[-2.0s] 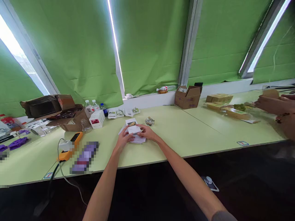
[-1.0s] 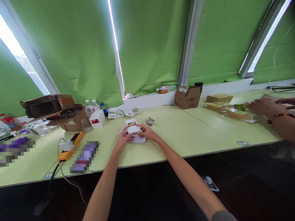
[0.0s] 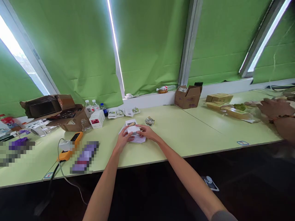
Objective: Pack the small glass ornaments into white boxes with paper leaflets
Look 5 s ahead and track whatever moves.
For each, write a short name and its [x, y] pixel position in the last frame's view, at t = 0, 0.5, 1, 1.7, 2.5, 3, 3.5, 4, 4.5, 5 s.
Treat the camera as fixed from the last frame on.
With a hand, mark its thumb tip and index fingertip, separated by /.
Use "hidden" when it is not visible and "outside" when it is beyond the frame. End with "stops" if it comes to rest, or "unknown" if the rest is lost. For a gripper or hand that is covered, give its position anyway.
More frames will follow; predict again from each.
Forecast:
right hand: [137, 132]/[135, 125] [137, 132]/[135, 126] [137, 131]/[135, 126] [137, 132]/[135, 125] [137, 135]/[137, 124] [137, 135]/[136, 124] [137, 133]/[135, 130] [136, 136]/[133, 132] [136, 133]/[133, 131] [137, 131]/[136, 133]

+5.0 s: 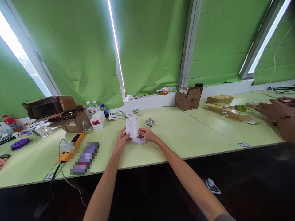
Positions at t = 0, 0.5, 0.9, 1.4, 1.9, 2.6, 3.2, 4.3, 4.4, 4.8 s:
small white box with yellow picture: [132, 127] [121, 124] [115, 128] [118, 131] stops
white paper leaflet: [138, 139] [138, 139] [138, 139] [138, 139] [142, 135] [140, 134] [142, 125] [134, 121] stops
left hand: [130, 133]/[127, 128] [119, 130]/[117, 129] [111, 131]/[110, 131] [116, 132]/[112, 130] [133, 132]/[132, 128] [133, 134]/[129, 128] [133, 132]/[130, 130] [131, 131]/[130, 131] stops
right hand: [137, 132]/[136, 134] [139, 135]/[137, 133] [139, 135]/[138, 135] [140, 131]/[138, 132] [147, 127]/[148, 125] [148, 129]/[147, 123] [150, 121]/[150, 120] [143, 126]/[141, 124] [143, 128]/[141, 123] [139, 130]/[138, 130]

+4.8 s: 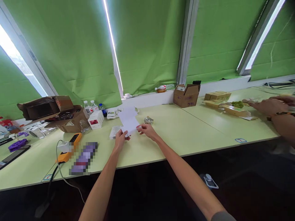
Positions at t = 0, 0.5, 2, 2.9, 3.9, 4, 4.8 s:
white paper leaflet: [129, 120] [130, 121] [131, 123] [134, 132] [136, 133] [136, 132] [131, 128]
left hand: [128, 131]/[128, 131] [122, 127]/[127, 128] [127, 129]/[128, 131] [130, 133]/[129, 130] [129, 131]/[130, 130] [129, 131]/[130, 130] [122, 129]/[123, 128]

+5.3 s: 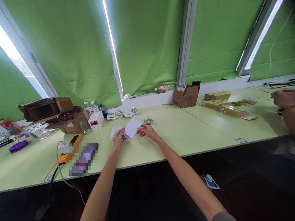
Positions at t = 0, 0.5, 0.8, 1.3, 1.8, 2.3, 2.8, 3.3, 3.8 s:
left hand: [125, 130]/[126, 130] [129, 131]/[130, 131] [130, 132]/[130, 131] [133, 135]/[132, 132] stops
right hand: [138, 129]/[137, 129] [140, 126]/[139, 127] [140, 126]/[139, 126] [139, 128]/[138, 125] [138, 130]/[137, 127] [138, 132]/[137, 129] [138, 133]/[137, 130] [139, 135]/[137, 131] [139, 136]/[136, 131]

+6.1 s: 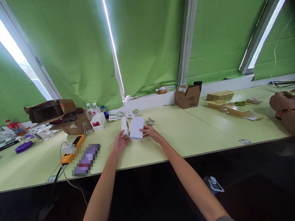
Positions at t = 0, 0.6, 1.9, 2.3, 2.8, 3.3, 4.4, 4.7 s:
small white box with yellow picture: [125, 127] [124, 128] [131, 130] [130, 133] stops
white paper leaflet: [137, 128] [137, 128] [143, 129] [142, 129] [141, 132] [140, 131] stops
left hand: [124, 130]/[127, 132] [122, 129]/[127, 130] [130, 134]/[128, 130] [129, 133]/[129, 131] [127, 131]/[128, 131] [127, 131]/[128, 130] [127, 132]/[125, 128] [132, 134]/[126, 129]
right hand: [140, 130]/[140, 131] [140, 130]/[140, 130] [143, 128]/[144, 127] [143, 130]/[144, 127] [144, 128]/[143, 126] [139, 136]/[135, 125] [138, 136]/[136, 128] [137, 135]/[136, 129]

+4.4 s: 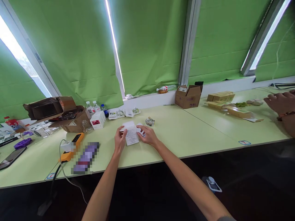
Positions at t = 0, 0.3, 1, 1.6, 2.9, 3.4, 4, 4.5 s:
small white box with yellow picture: [131, 133] [131, 133] [127, 134] [127, 135] [124, 133] [122, 133] stops
left hand: [127, 131]/[125, 127] [131, 133]/[126, 128] [125, 131]/[116, 127] [124, 134]/[120, 129] [140, 142]/[138, 138] [136, 140]/[136, 136] [135, 138]/[133, 134] [133, 137]/[133, 131]
right hand: [138, 135]/[136, 127] [137, 134]/[136, 128] [142, 129]/[140, 125] [143, 130]/[145, 126] [142, 129]/[142, 131] [142, 129]/[141, 129] [140, 133]/[139, 130] [138, 133]/[138, 127]

